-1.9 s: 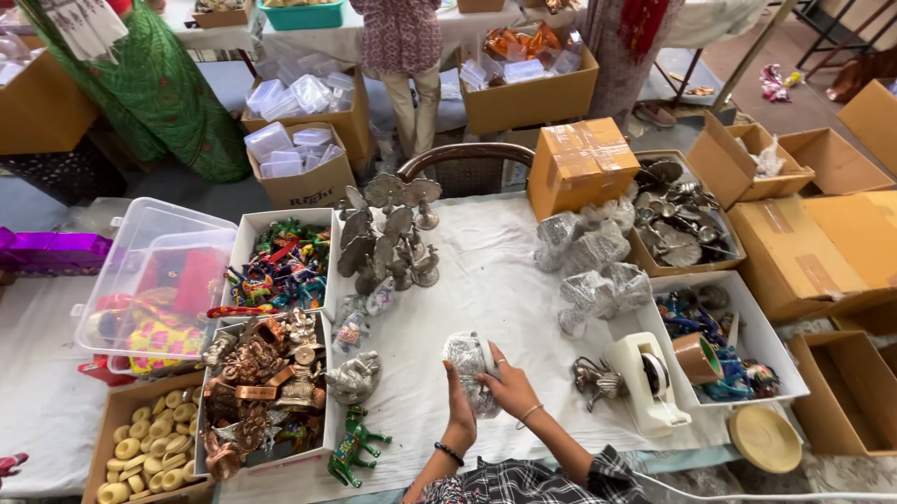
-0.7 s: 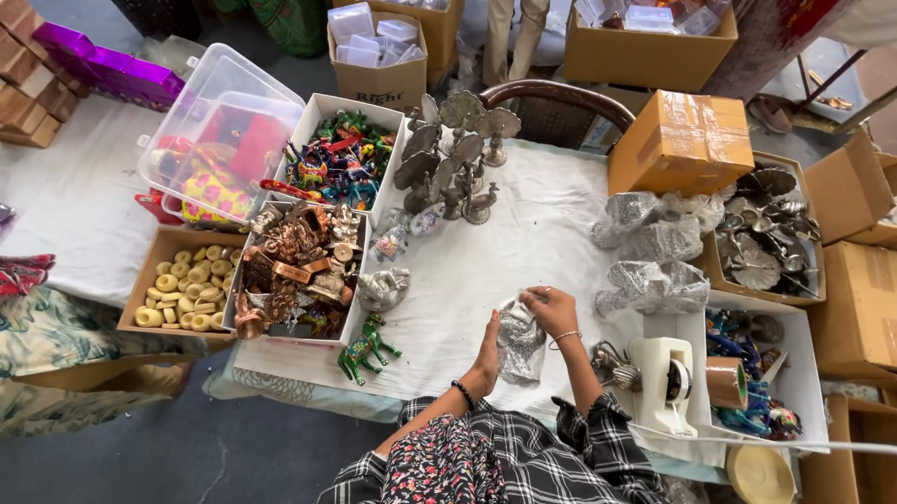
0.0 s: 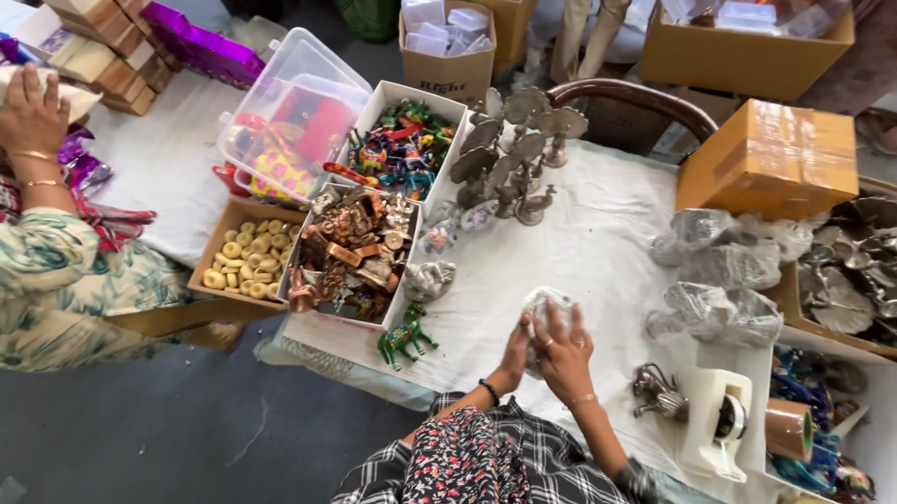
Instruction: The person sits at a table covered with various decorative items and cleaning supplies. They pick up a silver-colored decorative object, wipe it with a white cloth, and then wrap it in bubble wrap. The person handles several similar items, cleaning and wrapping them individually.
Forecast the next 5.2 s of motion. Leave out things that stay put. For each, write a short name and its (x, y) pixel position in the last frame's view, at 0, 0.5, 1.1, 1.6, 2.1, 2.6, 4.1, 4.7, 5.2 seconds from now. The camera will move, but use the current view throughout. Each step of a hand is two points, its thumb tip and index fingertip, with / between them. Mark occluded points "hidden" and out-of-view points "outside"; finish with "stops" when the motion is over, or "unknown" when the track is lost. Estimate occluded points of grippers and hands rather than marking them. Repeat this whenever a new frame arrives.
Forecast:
bubble-wrapped silver figurine: (541, 333) (545, 345) (538, 351) (520, 328) (524, 330) (526, 333) (535, 377) (517, 368) (516, 346)
white cleaning cloth: (549, 302) (566, 296) (562, 315) (533, 393) (582, 413) hidden (553, 335) (550, 333) (548, 324)
left hand: (517, 316)/(535, 309) (522, 320)/(529, 321) (517, 314)/(555, 330) (496, 307)/(530, 307) (494, 307)/(536, 307) (498, 300)/(539, 305) (526, 334)/(551, 342) (494, 327)/(518, 331) (488, 311)/(527, 316)
right hand: (542, 341)/(536, 310) (575, 298)/(562, 290) (574, 298)/(567, 296) (529, 388)/(530, 394) (589, 358)/(579, 362) (535, 394)/(558, 360) (542, 331)/(543, 334) (548, 327)/(540, 325) (553, 321)/(572, 299)

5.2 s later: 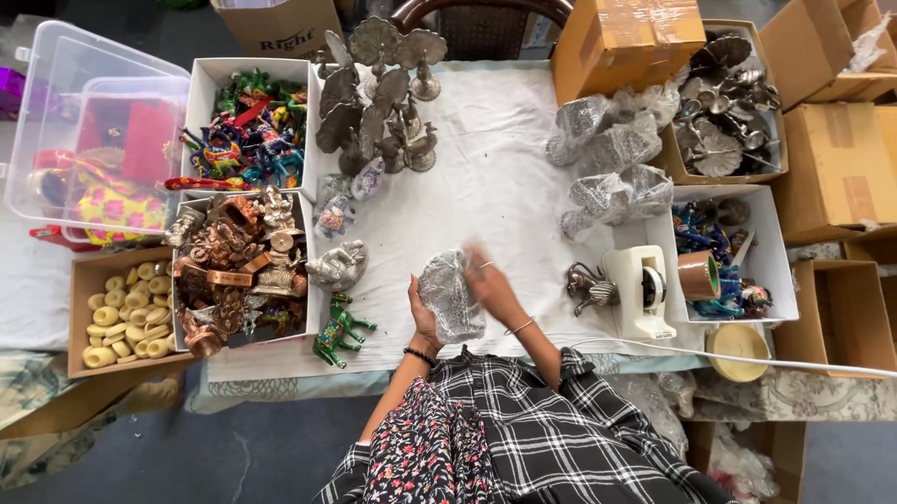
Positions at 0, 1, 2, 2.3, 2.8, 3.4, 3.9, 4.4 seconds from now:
bubble-wrapped silver figurine: (451, 297) (504, 273) (530, 120) (547, 85) (549, 97) (553, 79) (546, 96) (546, 96)
silver peacock figurine: (411, 148) (411, 148) (411, 148) (411, 148) (411, 148) (411, 148) (439, 142) (492, 252)
white cleaning cloth: (472, 266) (503, 239) (497, 248) (494, 248) (491, 247) (490, 248) (498, 233) (525, 246)
left hand: (410, 276)/(452, 264) (473, 258)/(491, 243) (517, 110)/(520, 113) (534, 66)/(538, 61) (542, 77)/(547, 79) (550, 76)/(533, 60) (468, 158)/(467, 137) (491, 228)/(468, 198)
right hand: (476, 261)/(487, 233) (517, 222)/(516, 203) (505, 251)/(504, 229) (503, 272)/(502, 255) (496, 249)/(495, 231) (495, 254)/(492, 231) (510, 237)/(505, 219) (525, 234)/(526, 229)

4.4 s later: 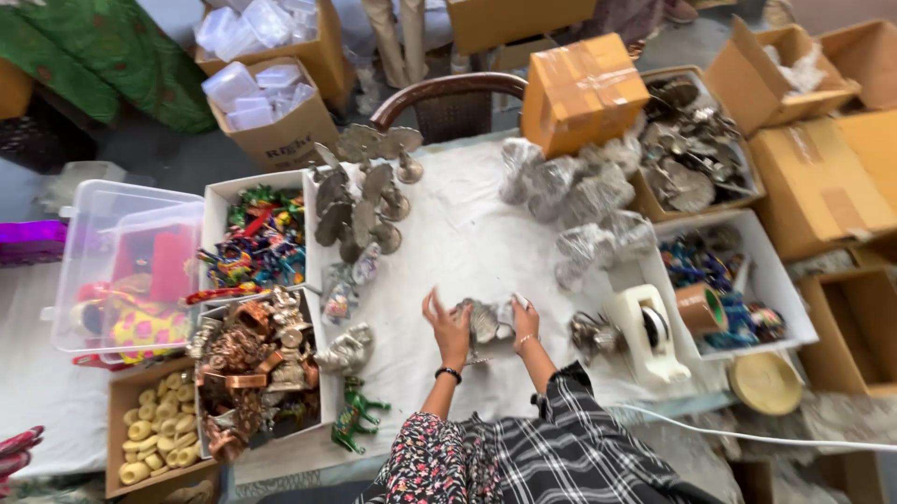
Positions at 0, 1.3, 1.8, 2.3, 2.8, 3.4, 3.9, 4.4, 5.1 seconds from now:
silver peacock figurine: (481, 326) (493, 354) (480, 311) (464, 315) (441, 324) (411, 364) (431, 375) (468, 415) (469, 387)
white cleaning cloth: (513, 311) (510, 331) (510, 297) hidden hidden hidden hidden (473, 349) (469, 352)
left hand: (472, 307)/(442, 284) (482, 332)/(484, 348) (522, 306)/(507, 323) (516, 322)/(493, 335) (418, 302)/(435, 333) (375, 342)/(394, 367) (390, 339)/(401, 373) (422, 367)/(465, 364) (449, 348)/(458, 357)
right hand: (510, 299)/(510, 293) (502, 311)/(474, 314) (489, 314)/(478, 288) (466, 272)/(483, 285) (483, 286)/(478, 294) unknown

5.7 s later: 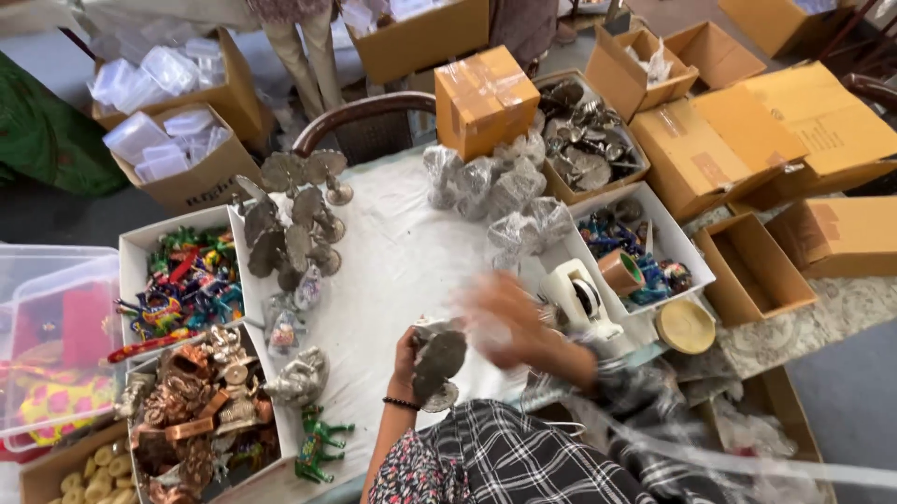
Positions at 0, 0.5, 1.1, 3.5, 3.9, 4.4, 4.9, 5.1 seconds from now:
silver peacock figurine: (437, 363) (428, 324) (420, 344) (439, 386) (445, 374) (429, 357) (417, 355) (423, 352)
white cleaning cloth: (430, 329) (460, 291) (427, 354) (422, 351) (442, 334) (464, 334) (405, 345) (426, 341)
left hand: (416, 319)/(433, 319) (403, 300)/(423, 299) (399, 308)/(416, 296) (413, 351)/(416, 368) (430, 325)/(434, 349) (406, 331)/(422, 337) (396, 325)/(410, 326) (399, 321)/(409, 327)
right hand: (456, 338)/(443, 301) (473, 263)/(458, 260) (412, 320)/(398, 296) (552, 422)/(551, 429) (459, 322)/(443, 337) (456, 323)/(448, 322) (418, 334)/(403, 311) (423, 306)/(413, 313)

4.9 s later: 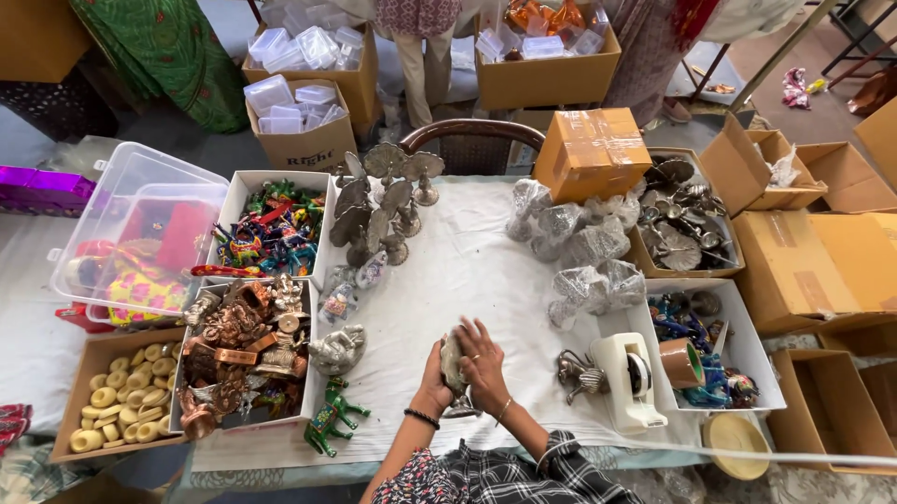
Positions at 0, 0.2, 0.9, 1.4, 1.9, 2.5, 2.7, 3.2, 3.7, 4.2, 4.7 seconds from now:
silver peacock figurine: (455, 371) (463, 369) (466, 334) (483, 358) (498, 371) (483, 353) (502, 362) (503, 354) (499, 348) (494, 356) (480, 359)
white cleaning cloth: (453, 356) (470, 360) (489, 352) hidden hidden (452, 361) (455, 354) (463, 334) (470, 315) (472, 331) (450, 346)
left hand: (445, 336)/(458, 341) (449, 332)/(457, 341) (443, 316)/(463, 318) (438, 339)/(483, 328) (449, 354)/(487, 346) (444, 347)/(469, 328) (457, 349)/(481, 330) (448, 345)/(474, 323) (454, 342)/(486, 324) (458, 347)/(496, 336) (440, 351)/(466, 335)
right hand: (469, 350)/(461, 324) (479, 326)/(466, 329) (508, 302)/(489, 330) (427, 343)/(429, 357) (439, 406)/(443, 392) (455, 396)/(457, 357) (451, 365)/(468, 327) (448, 362)/(457, 332) (503, 356)/(490, 332) (466, 346)/(477, 326) (448, 361)/(453, 340)

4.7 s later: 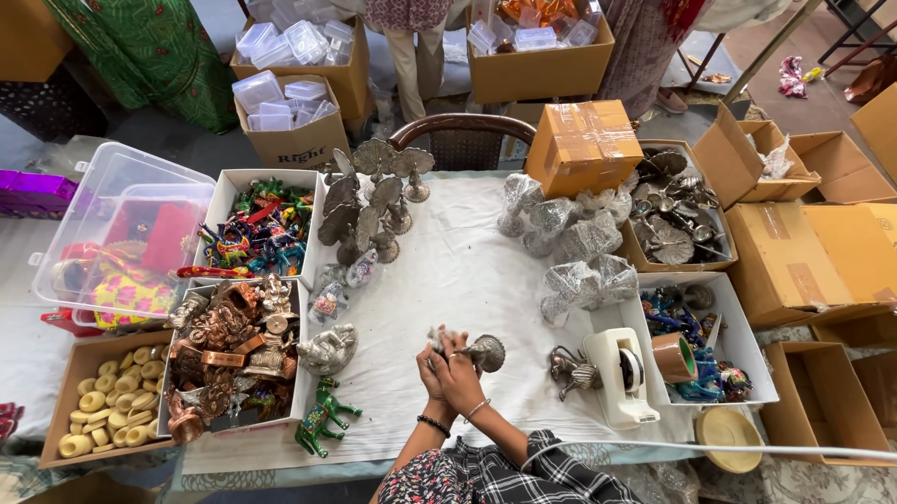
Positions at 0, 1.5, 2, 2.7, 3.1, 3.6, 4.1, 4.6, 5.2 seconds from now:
silver peacock figurine: (468, 353) (470, 348) (477, 350) (466, 374) (457, 377) (451, 363) (423, 362) (442, 369) (429, 370)
white cleaning cloth: (437, 340) (478, 342) (495, 354) hidden hidden hidden (447, 372) (452, 388) (452, 376)
left hand: (428, 345)/(454, 328) (435, 344)/(458, 327) (480, 358)/(472, 344) (458, 346)/(501, 355) (465, 360)/(486, 362) (445, 349)/(463, 346) (417, 348)/(430, 339) (425, 356)/(459, 347) (422, 360)/(438, 348)
right hand: (436, 355)/(440, 334) (491, 320)/(479, 338) (515, 341)/(494, 343) (449, 351)/(454, 353) (488, 334)/(477, 352) (461, 377)/(449, 370) (454, 371)/(439, 367) (464, 384)/(451, 371) (465, 379)/(454, 366)

